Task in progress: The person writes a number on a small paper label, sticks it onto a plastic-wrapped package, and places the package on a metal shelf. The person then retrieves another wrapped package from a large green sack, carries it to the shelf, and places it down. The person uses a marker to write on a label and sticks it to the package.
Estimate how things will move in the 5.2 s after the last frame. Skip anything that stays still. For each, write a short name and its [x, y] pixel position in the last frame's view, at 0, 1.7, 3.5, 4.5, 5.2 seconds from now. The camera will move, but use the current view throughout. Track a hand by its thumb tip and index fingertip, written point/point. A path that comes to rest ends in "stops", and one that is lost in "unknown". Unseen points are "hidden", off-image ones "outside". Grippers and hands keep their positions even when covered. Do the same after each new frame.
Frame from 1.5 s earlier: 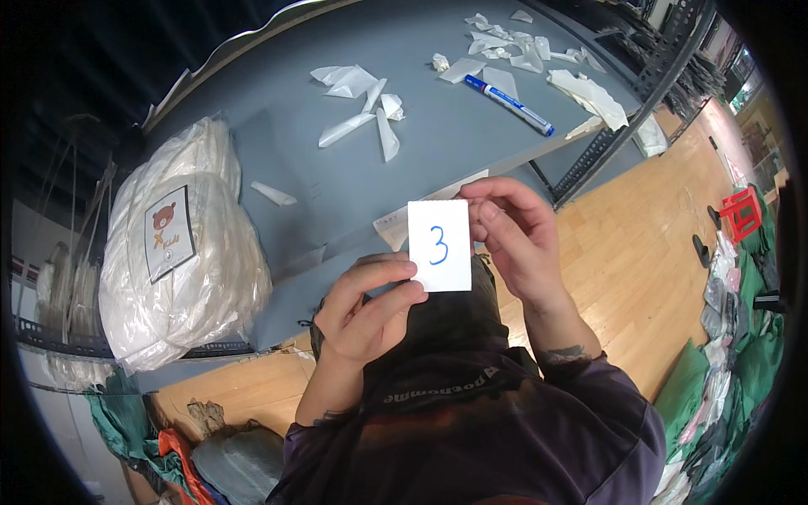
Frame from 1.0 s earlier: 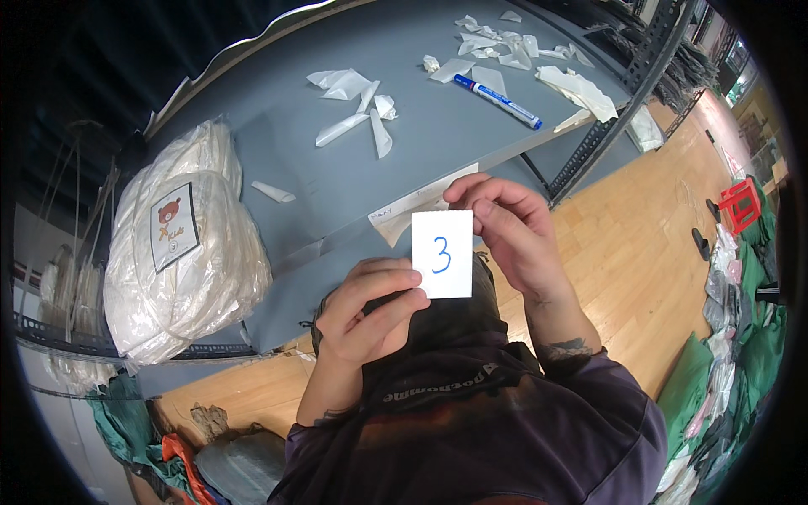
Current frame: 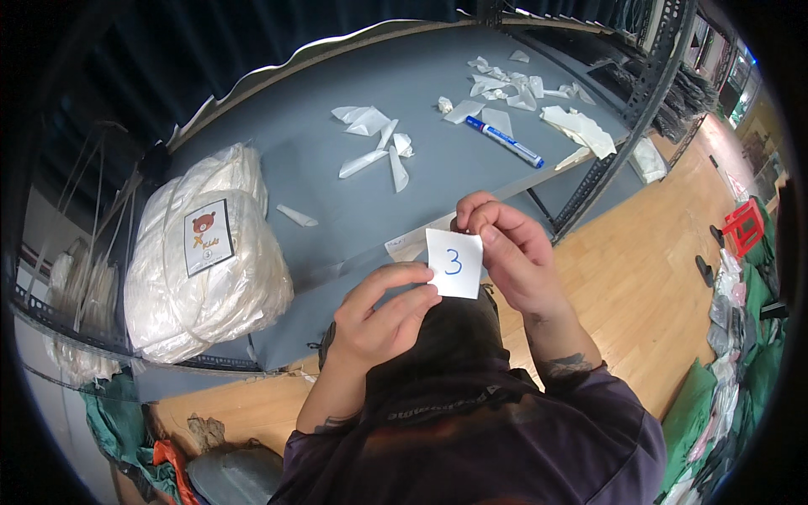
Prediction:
white paper label marked 3: [453, 263] [417, 234] [510, 255] [384, 215] [325, 349]
translucent backing paper strip: hidden hidden [481, 245] [434, 139] [427, 175]
left hand: [433, 294]/[433, 291] [437, 261]/[447, 248] [469, 273]/[485, 259] [344, 234]/[346, 214] [297, 359]/[292, 342]
right hand: [483, 231]/[468, 241] [461, 260]/[455, 251] [510, 242]/[514, 239] [445, 140]/[440, 126] [357, 342]/[355, 335]

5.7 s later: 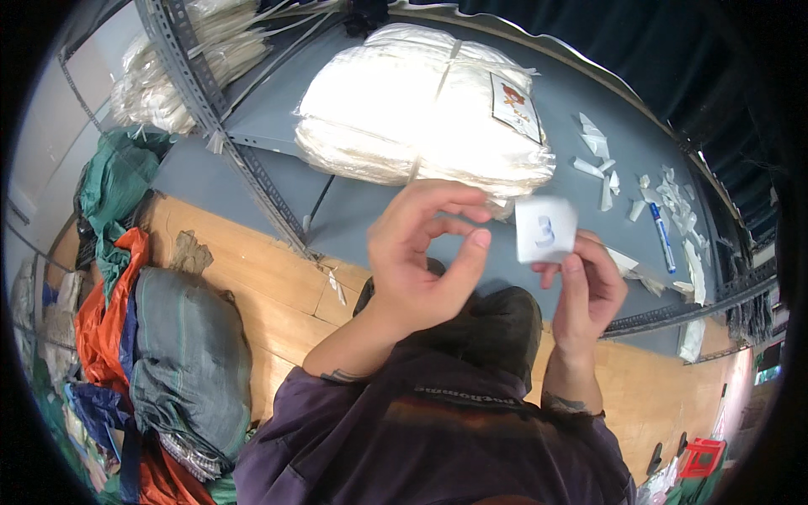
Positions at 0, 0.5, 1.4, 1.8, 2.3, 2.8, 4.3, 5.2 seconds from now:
white paper label marked 3: [545, 230] [419, 198] [352, 202] [377, 183] [342, 146] [359, 121] [368, 124] [370, 140]
left hand: [483, 235]/[479, 190] [394, 235]/[373, 203] [315, 211]/[294, 191] [338, 187]/[326, 162] [315, 154]/[298, 137] [336, 137]/[312, 128] [339, 146]/[334, 101] [366, 178]/[348, 180]
right hand: [561, 263]/[558, 241] [450, 262]/[445, 207] [381, 250]/[374, 193] [401, 228]/[394, 176] [430, 224]/[437, 178] [412, 148]/[377, 110] [397, 153]/[395, 93] [400, 176]/[384, 124]

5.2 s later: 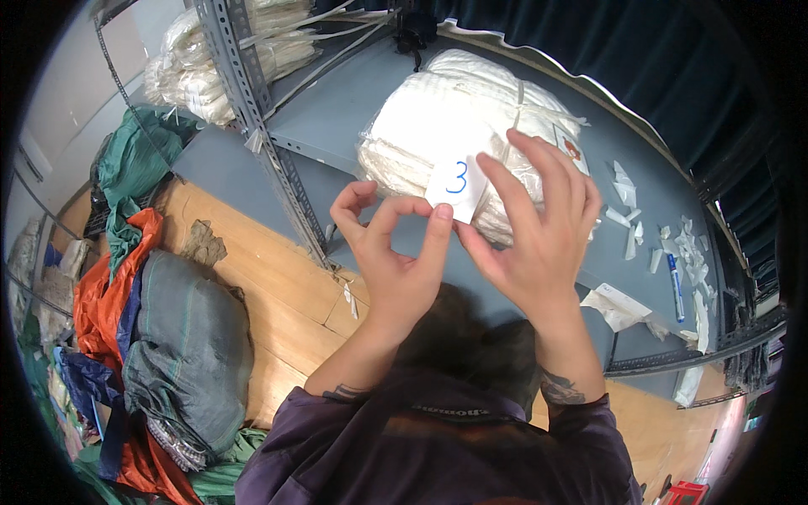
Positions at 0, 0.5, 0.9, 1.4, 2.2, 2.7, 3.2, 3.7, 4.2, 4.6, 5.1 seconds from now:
white paper label marked 3: [457, 179] [462, 199] [456, 210] [454, 198] [456, 180] [461, 176] [465, 177] [470, 181] [461, 189] stops
left hand: [444, 214]/[425, 213] [442, 233]/[432, 218] [423, 231]/[426, 222] [406, 225]/[421, 220] [428, 206]/[424, 204] [440, 199]/[432, 194] [438, 198]/[430, 199] [438, 204]/[433, 203] [436, 223]/[427, 214] [424, 212]/[423, 216] [428, 218]/[426, 221]
right hand: [480, 219]/[481, 170] [480, 243]/[490, 242] [475, 251]/[487, 249] [472, 245]/[476, 239] [475, 216]/[485, 208] [478, 205]/[490, 199] [486, 203]/[498, 196] [489, 208]/[501, 201] [488, 230]/[488, 229] [483, 233]/[482, 230] [482, 238]/[484, 236]

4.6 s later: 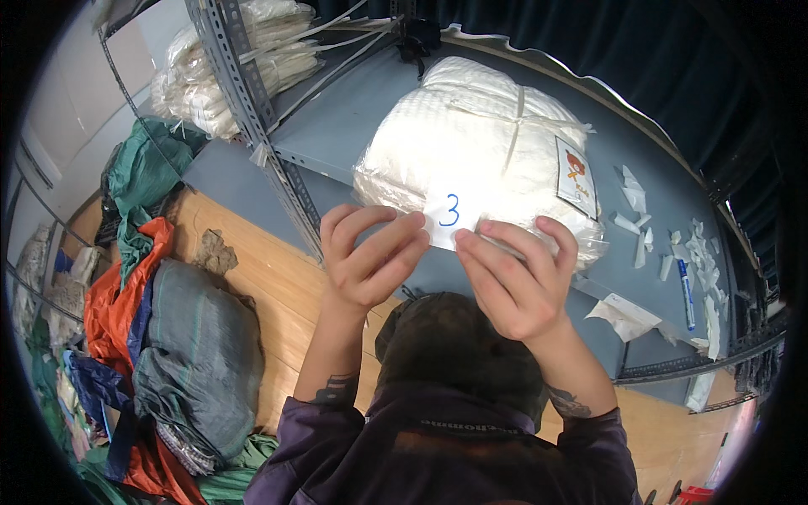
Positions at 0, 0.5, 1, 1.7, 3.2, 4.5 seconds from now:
plastic-wrapped white clothing package: [480, 158] [480, 158] [480, 158] [480, 158] [717, 221] hidden
left hand: [418, 236]/[416, 240] [424, 240]/[420, 244] [443, 225]/[444, 199] [389, 158]/[381, 119] [782, 259]/[762, 235] unknown
right hand: [476, 257]/[475, 254] [476, 261]/[478, 260] [466, 249]/[469, 225] [578, 225]/[618, 177] [770, 301]/[765, 272] unknown

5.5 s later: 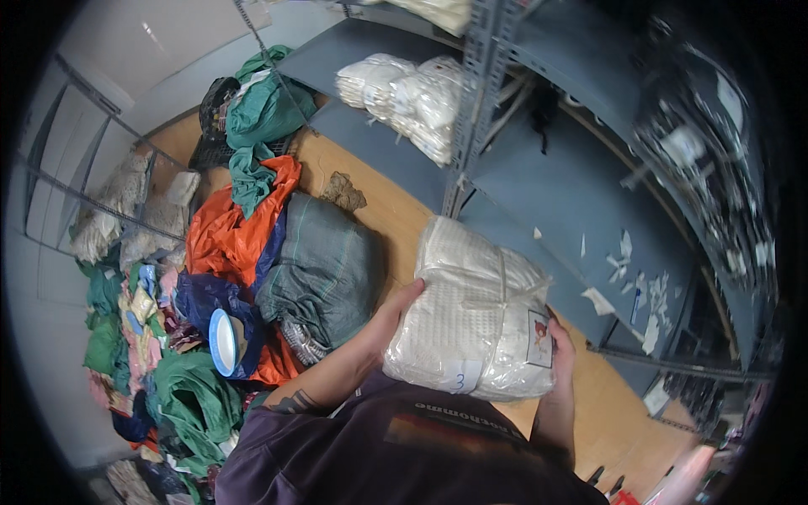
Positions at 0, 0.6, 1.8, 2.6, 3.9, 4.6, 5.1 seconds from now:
white paper label marked 3: [461, 376] hidden hidden hidden [339, 68] [332, 75] [332, 78]
plastic-wrapped white clothing package: [473, 313] [404, 159] [340, 78] [346, 80] [369, 69] [361, 76] [364, 77]
plastic-wrapped white clothing package: [433, 109] [433, 109] [433, 109] [433, 109] [441, 94] [455, 100] [454, 99]
plastic-wrapped white package marked 4: [395, 92] [395, 92] [332, 50] [315, 62] stops
left hand: [423, 281]/[443, 287] [347, 133]/[354, 133] [317, 51]/[308, 67] [315, 75]/[309, 86] [350, 61]/[337, 70] [341, 68]/[332, 80] [342, 73]/[331, 83]
right hand: [553, 322]/[539, 305] [466, 142]/[451, 153] [341, 37]/[334, 48] [345, 70]/[349, 75] [385, 47]/[400, 45] [406, 48]/[410, 59] [405, 47]/[409, 56]

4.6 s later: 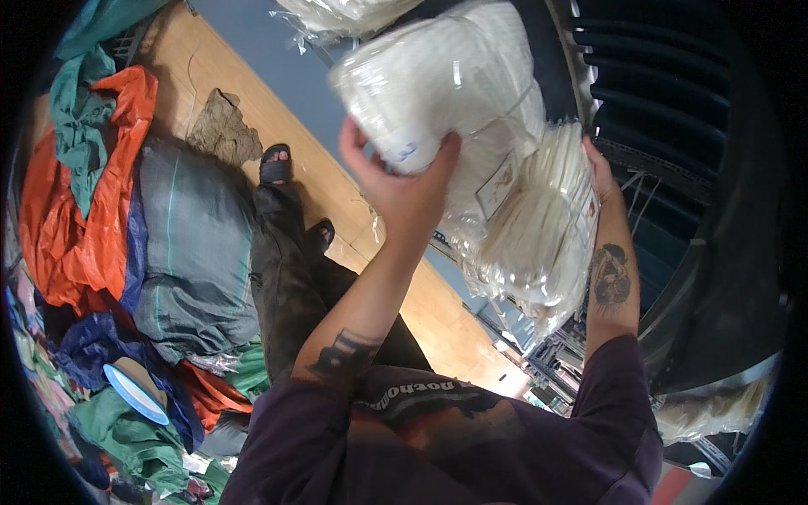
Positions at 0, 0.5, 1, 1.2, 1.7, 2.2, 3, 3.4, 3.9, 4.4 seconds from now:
plastic-wrapped white clothing package: [444, 107] [450, 111] [461, 119] [461, 119] [461, 119] [461, 119] hidden hidden hidden hidden
plastic-wrapped white package marked 4: [347, 14] [347, 14] outside outside outside outside hidden hidden hidden hidden
left hand: [459, 135]/[361, 107] [442, 149]/[355, 120] outside outside [427, 65]/[263, 30] [586, 363]/[630, 305] [605, 417]/[613, 406] [555, 447]/[562, 436] [542, 430]/[532, 425] [534, 449]/[528, 447]
right hand: [584, 136]/[558, 140] [588, 139]/[566, 142] [597, 142]/[578, 146] [596, 135]/[578, 139] [610, 158]/[608, 156] [630, 278]/[632, 259] [616, 400]/[616, 387] [558, 429]/[564, 416] [538, 449]/[538, 440] [535, 452]/[530, 449]

